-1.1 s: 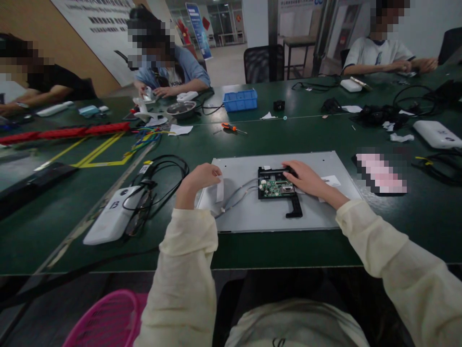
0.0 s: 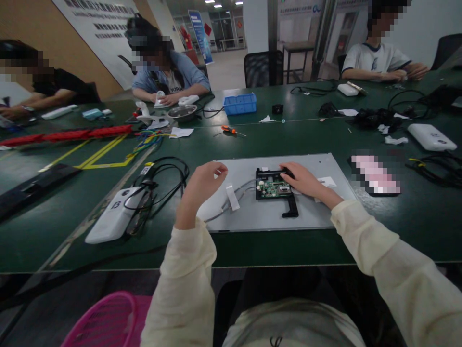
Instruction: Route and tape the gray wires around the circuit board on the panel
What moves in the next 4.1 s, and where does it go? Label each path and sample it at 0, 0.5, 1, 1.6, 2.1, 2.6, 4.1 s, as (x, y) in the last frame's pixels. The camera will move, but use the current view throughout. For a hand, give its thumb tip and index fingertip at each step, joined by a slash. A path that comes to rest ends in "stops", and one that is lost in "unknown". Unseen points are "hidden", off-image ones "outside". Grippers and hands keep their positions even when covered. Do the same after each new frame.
left hand: (226, 175)/(228, 174) (237, 201)/(236, 189) (240, 204)/(237, 190) (240, 203)/(237, 189) (241, 201)/(240, 185) (281, 228)/(275, 195) (269, 212)/(264, 194)
right hand: (282, 175)/(278, 167) (283, 175)/(278, 168) (283, 176)/(278, 169) (283, 175)/(279, 168) (283, 174)/(279, 167) (287, 168)/(283, 158) (295, 152)/(288, 155)

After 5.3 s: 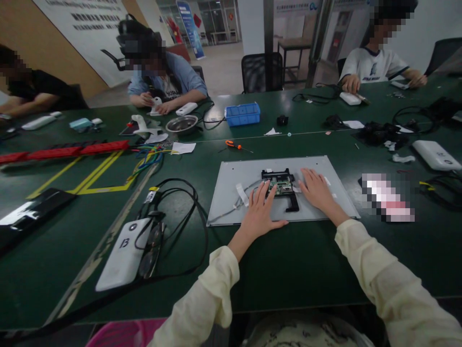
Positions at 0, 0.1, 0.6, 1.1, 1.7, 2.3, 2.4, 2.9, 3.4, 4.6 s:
small white tape piece: (297, 190) (297, 190) (297, 190) (297, 190) (297, 190) (297, 190) (297, 190) (307, 195) (305, 186) (290, 175)
gray display panel with circuit board: (279, 190) (279, 190) (279, 190) (279, 190) (283, 197) (286, 201) stops
left hand: (287, 223)/(276, 187) (287, 223)/(276, 186) (290, 228)/(279, 190) (292, 230)/(282, 195) (227, 182)/(218, 173) (228, 183)/(220, 176) (229, 183)/(221, 175) (247, 186)/(244, 178) (249, 189)/(249, 183) (251, 191)/(253, 190)
right hand: (300, 182)/(301, 170) (301, 182)/(301, 170) (302, 186)/(303, 173) (304, 192)/(304, 179) (305, 192)/(305, 179) (308, 192)/(308, 179) (310, 191)/(309, 178) (308, 201)/(302, 192) (306, 186)/(304, 185) (293, 177)/(286, 177)

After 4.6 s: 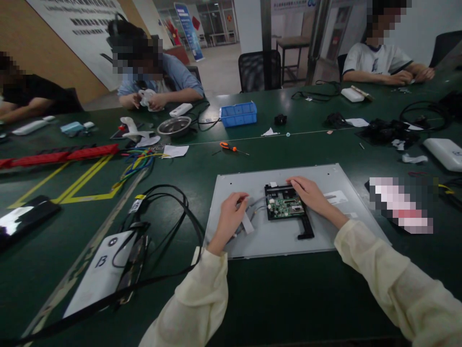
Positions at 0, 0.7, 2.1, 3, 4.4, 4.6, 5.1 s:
small white tape piece: (289, 182) (310, 190) (291, 189) (285, 186) (305, 182) stops
left hand: (247, 199)/(250, 197) (246, 198)/(248, 195) (247, 201)/(249, 199) (249, 203)/(250, 200) (247, 202)/(250, 199) (247, 202)/(250, 199) (257, 194)/(260, 189)
right hand: (293, 182)/(286, 183) (308, 186)/(302, 181) (285, 189)/(279, 181) (285, 178)/(281, 178) (304, 178)/(301, 178) stops

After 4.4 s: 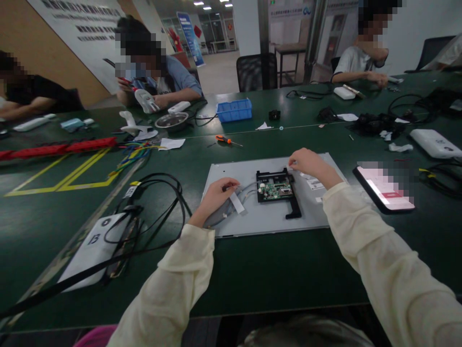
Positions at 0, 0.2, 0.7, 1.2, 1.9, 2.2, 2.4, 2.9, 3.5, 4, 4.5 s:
small white tape piece: (292, 167) (292, 167) (291, 169) (289, 167) (290, 168) (290, 168) (290, 169) (289, 164) (287, 158) (267, 171) hidden
left hand: (236, 187)/(240, 186) (237, 187)/(240, 186) (245, 178)/(248, 174) (272, 180)/(273, 176) (272, 180)/(273, 175) (273, 179)/(273, 174) (277, 172)/(276, 164) (288, 168)/(289, 165) (289, 154)/(290, 155) (266, 169)/(268, 169) (260, 170)/(261, 168)
right hand: (293, 166)/(290, 167) (292, 169)/(291, 167) (293, 166)/(292, 168) (293, 167)/(288, 166) (288, 161)/(288, 164) (291, 162)/(288, 162) (302, 149)/(295, 153) (301, 146)/(295, 153) (299, 149)/(294, 155) stops

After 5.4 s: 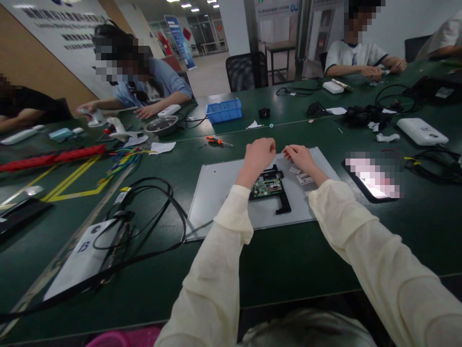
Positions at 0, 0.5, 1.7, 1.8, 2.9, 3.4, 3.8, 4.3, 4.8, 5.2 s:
white tape strip: (220, 199) (220, 199) (220, 199) (220, 199) (220, 199) (220, 199) (228, 207) (210, 213) (226, 214) (221, 216)
small white tape piece: hidden hidden (267, 184) (269, 183) (286, 184) (285, 185) (285, 186) (286, 188) stops
left hand: (273, 152)/(274, 152) (292, 169)/(296, 167) (263, 185)/(266, 179) (259, 183)/(262, 178) (229, 178)/(233, 179) (234, 188)/(232, 185) (227, 202)/(223, 203) (219, 199)/(219, 202) (225, 200)/(223, 202) (227, 198)/(224, 196)
right hand: (286, 147)/(284, 155) (290, 141)/(286, 150) (271, 185)/(262, 177) (275, 180)/(269, 179) (286, 182)/(283, 182) (286, 180)/(282, 179) (285, 180)/(280, 179) (281, 184)/(273, 183) (261, 216)/(249, 204) (248, 249)/(235, 222)

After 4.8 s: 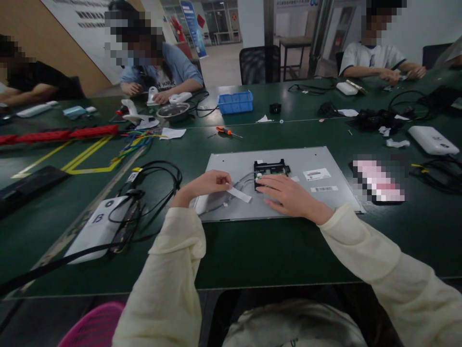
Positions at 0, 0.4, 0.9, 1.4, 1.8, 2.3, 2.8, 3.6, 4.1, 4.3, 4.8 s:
white tape strip: (239, 194) (237, 193) (242, 197) (242, 197) (243, 197) (239, 194) (238, 188) (233, 171) (234, 172) (230, 172) (216, 172)
left hand: (232, 188)/(229, 189) (233, 186)/(231, 184) (247, 192)/(237, 190) (244, 195)/(235, 191) (243, 194)/(235, 191) (237, 184)/(234, 182) (230, 175)/(230, 175) (225, 169)/(225, 161) (230, 169)/(231, 162) (245, 175)/(249, 165) (254, 181)/(251, 164)
right hand: (266, 204)/(255, 193) (252, 234)/(240, 208) (251, 232)/(241, 209) (251, 230)/(242, 213) (252, 224)/(245, 214) (253, 222)/(245, 215) (261, 210)/(251, 205) (295, 182)/(295, 181) (301, 180)/(299, 176) (295, 184)/(293, 182) (304, 175)/(298, 176)

